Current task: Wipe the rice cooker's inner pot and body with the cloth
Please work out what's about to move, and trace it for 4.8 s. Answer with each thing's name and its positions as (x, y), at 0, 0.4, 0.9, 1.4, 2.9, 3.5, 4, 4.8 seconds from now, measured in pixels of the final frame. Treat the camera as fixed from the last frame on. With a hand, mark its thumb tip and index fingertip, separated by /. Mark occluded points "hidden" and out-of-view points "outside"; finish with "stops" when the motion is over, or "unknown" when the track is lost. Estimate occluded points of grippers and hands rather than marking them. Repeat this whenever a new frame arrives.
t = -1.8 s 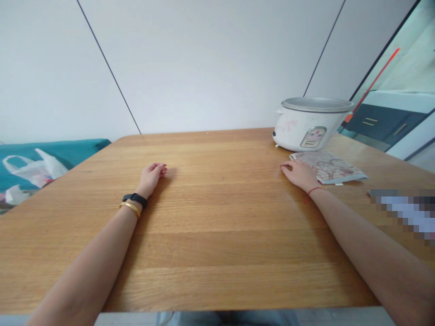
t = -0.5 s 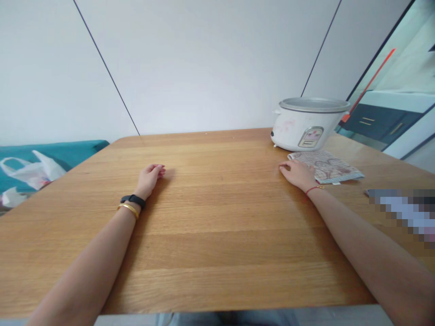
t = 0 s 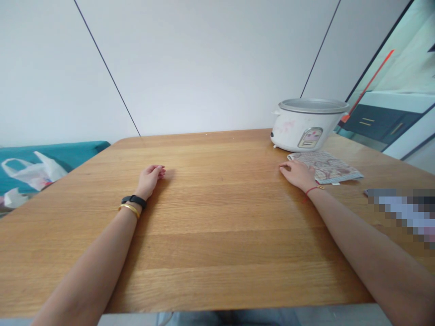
left hand: (163, 166)/(163, 168) (164, 165)/(164, 168) (165, 165)/(163, 168) (162, 167)/(164, 168) (183, 178)/(173, 161) (182, 178)/(178, 167) (174, 173)/(161, 156) (176, 176)/(168, 164)

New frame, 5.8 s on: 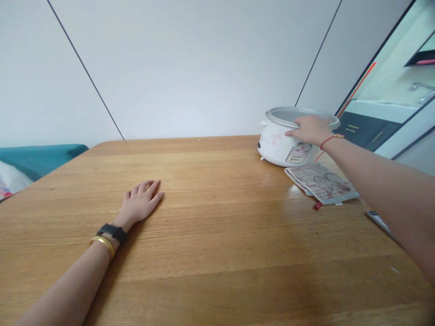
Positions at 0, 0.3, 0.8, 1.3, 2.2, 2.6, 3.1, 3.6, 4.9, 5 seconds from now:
white rice cooker: (276, 142) (253, 147) (173, 149) (136, 145) (123, 145) stops
folded patterned cloth: (322, 183) (322, 183) (322, 183) (322, 183) (254, 192) (131, 222) (107, 200) (102, 201) stops
left hand: (161, 191)/(158, 181) (162, 191)/(157, 180) (182, 169)/(137, 130) (139, 142)/(112, 122) (138, 147)/(109, 131) (164, 216)/(161, 202) (132, 200)/(137, 195) (152, 195)/(153, 191) (162, 191)/(160, 190) (162, 192)/(161, 189)

